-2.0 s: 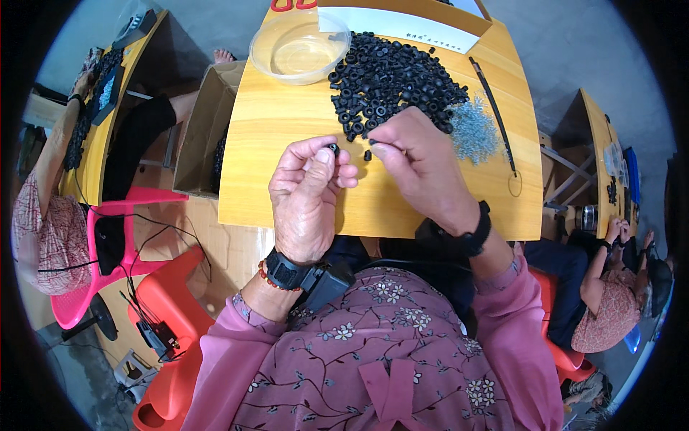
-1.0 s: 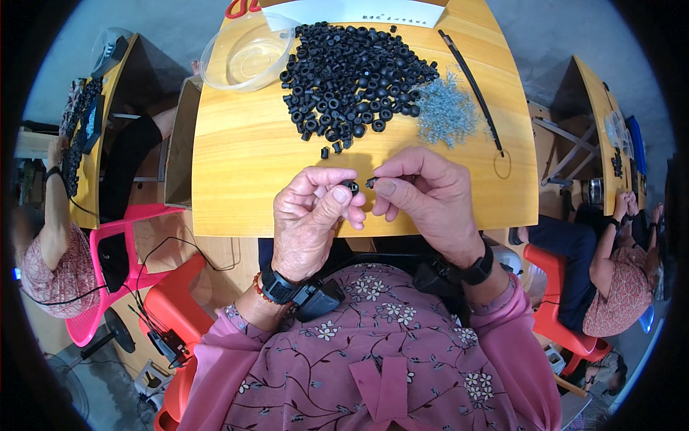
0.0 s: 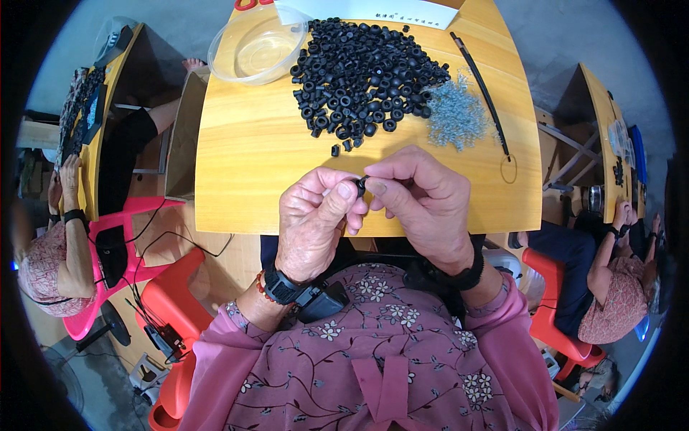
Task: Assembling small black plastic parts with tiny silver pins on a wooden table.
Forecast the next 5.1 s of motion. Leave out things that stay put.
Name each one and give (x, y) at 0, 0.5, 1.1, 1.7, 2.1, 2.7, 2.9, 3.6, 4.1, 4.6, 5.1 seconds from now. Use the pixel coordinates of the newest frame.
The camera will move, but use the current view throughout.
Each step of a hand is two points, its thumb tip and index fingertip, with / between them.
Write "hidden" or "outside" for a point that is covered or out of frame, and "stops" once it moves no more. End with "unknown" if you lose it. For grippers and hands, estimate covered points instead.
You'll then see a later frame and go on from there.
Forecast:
left hand: (343, 183)/(353, 183) (344, 181)/(351, 186) (338, 178)/(346, 184) (336, 175)/(349, 187) (332, 168)/(345, 176) (336, 178)/(339, 189) (336, 185)/(339, 191) (340, 179)/(353, 181) (346, 187)/(357, 176) (347, 187)/(356, 179) (346, 189)/(347, 183)
right hand: (375, 185)/(372, 175) (367, 183)/(366, 175) (371, 188)/(357, 175) (359, 201)/(353, 177) (349, 204)/(348, 169) (359, 203)/(356, 177) (360, 205)/(355, 179) (373, 188)/(364, 178) (373, 185)/(369, 175) (374, 190)/(369, 178) (360, 206)/(364, 177)

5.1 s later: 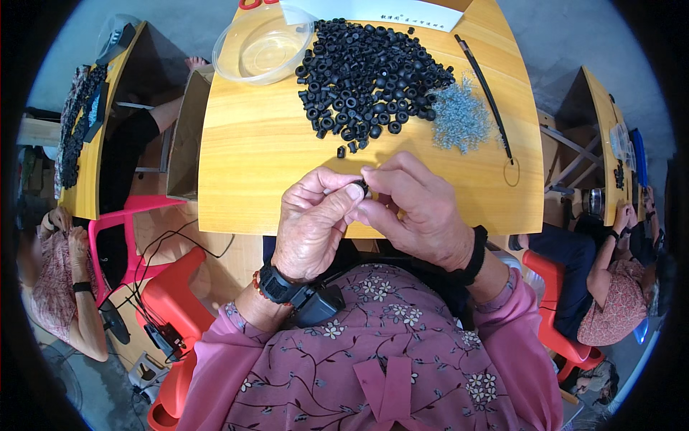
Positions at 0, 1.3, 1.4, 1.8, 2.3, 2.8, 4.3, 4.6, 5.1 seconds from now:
left hand: (351, 190)/(352, 184) (355, 197)/(359, 188) (355, 198)/(359, 188) (348, 184)/(354, 175) (343, 185)/(352, 173) (355, 184)/(363, 174) (354, 187)/(362, 179) stops
right hand: (365, 207)/(369, 179) (377, 201)/(379, 197) (378, 203)/(379, 198) (365, 206)/(364, 179) (364, 193)/(365, 172) (372, 198)/(375, 177) (376, 189)/(370, 179) (379, 188)/(380, 182) (383, 189)/(381, 182)

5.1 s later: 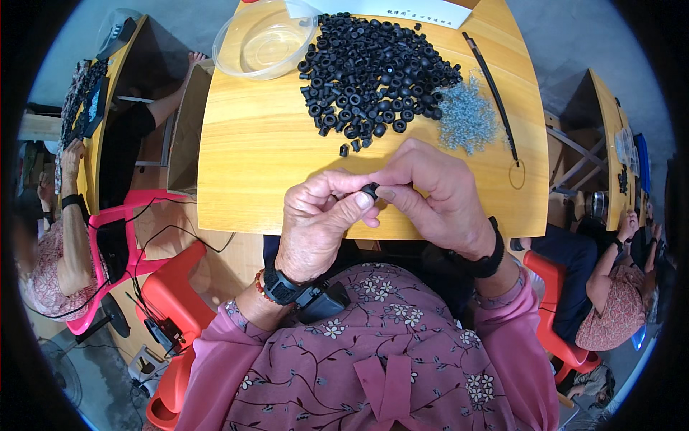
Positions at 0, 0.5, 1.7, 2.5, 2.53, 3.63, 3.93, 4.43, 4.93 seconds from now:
left hand: (361, 198)/(369, 182) (354, 187)/(364, 180) (355, 185)/(364, 190) (351, 186)/(359, 190) (350, 185)/(359, 189) (343, 176)/(358, 185) (354, 178)/(366, 186) (349, 177)/(363, 187) (357, 181)/(362, 186)
right hand: (386, 190)/(384, 183) (380, 195)/(375, 183) (370, 205)/(376, 179) (366, 208)/(369, 182) (365, 207)/(368, 181) (366, 203)/(362, 171) (368, 208)/(363, 175) (382, 192)/(366, 173) (377, 196)/(361, 172)

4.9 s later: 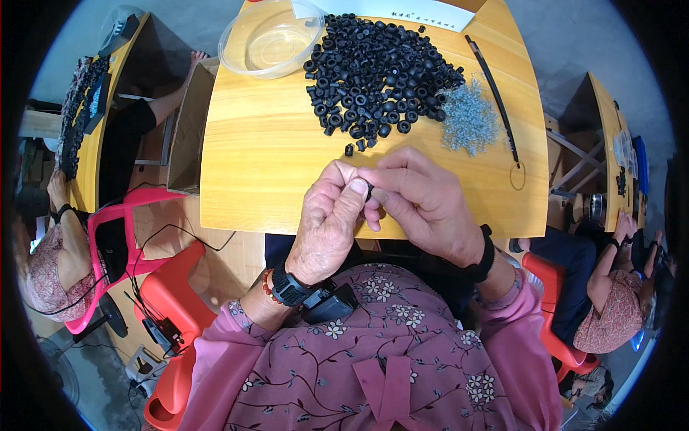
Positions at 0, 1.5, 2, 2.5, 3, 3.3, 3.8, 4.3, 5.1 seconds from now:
black plastic round cap: (367, 191) (373, 190) (379, 190) (371, 193) (377, 186) (375, 182) (378, 181) (372, 184) (371, 188)
right hand: (382, 196)/(367, 171) (374, 212)/(375, 178) (383, 211)/(385, 178) (370, 210)/(370, 173) (380, 206)/(394, 192) (384, 203)/(392, 188) (392, 204)/(399, 188) (376, 201)/(381, 178) (373, 212)/(379, 191)

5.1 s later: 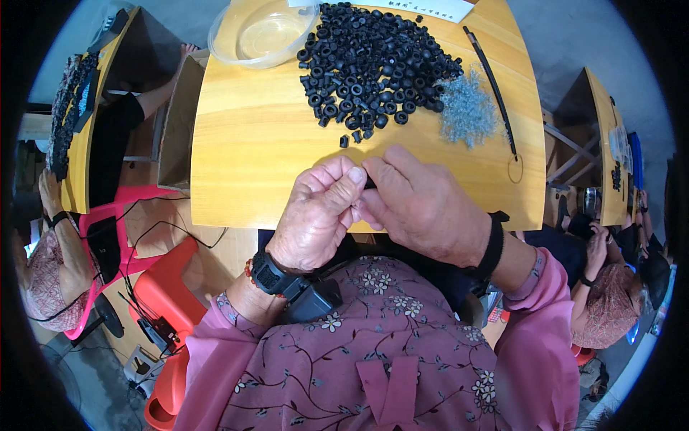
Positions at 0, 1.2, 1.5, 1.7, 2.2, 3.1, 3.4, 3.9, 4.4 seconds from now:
left hand: (352, 165)/(365, 181) (357, 169)/(365, 173) (360, 178)/(364, 180) (361, 178)/(365, 180) (353, 170)/(364, 164) (159, 113)/(142, 106) (328, 130)/(334, 108) (331, 128)/(337, 113) (331, 127)/(327, 114)
right hand: (371, 206)/(377, 184) (374, 197)/(375, 168) (377, 205)/(385, 184) (375, 206)/(384, 190) (387, 201)/(389, 161) (402, 199)/(403, 185) (403, 200)/(404, 188) (399, 202)/(401, 182) (445, 163)/(447, 154)

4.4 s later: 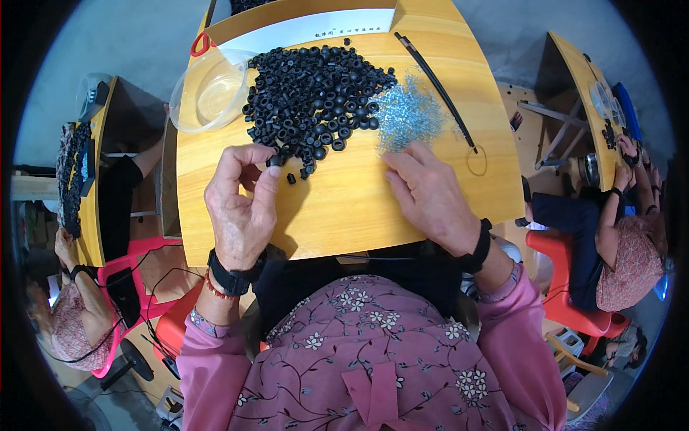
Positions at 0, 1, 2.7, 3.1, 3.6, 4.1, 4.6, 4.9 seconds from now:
black plastic round cap: (274, 162) (322, 204) (259, 194) (265, 187) (305, 201) (322, 208) stops
small black plastic plunger: (291, 179) (291, 179) (291, 179) (291, 182) (314, 196) (326, 204) (320, 204) (315, 204)
tiny silver spring pin: hidden hidden (258, 192) (265, 185) (305, 199) (324, 206) hidden hidden
left hand: (275, 170)/(267, 160) (327, 213)/(317, 202) (262, 197)/(249, 192) (269, 193)/(256, 185) (306, 208)/(294, 194) (317, 213)/(315, 201) stops
right hand: (393, 176)/(393, 167) (376, 187)/(376, 182) (314, 187)/(316, 177) (310, 187)/(307, 181) (328, 205)/(312, 188) (341, 208)/(325, 193) (340, 205)/(319, 194) (339, 203)/(314, 193)

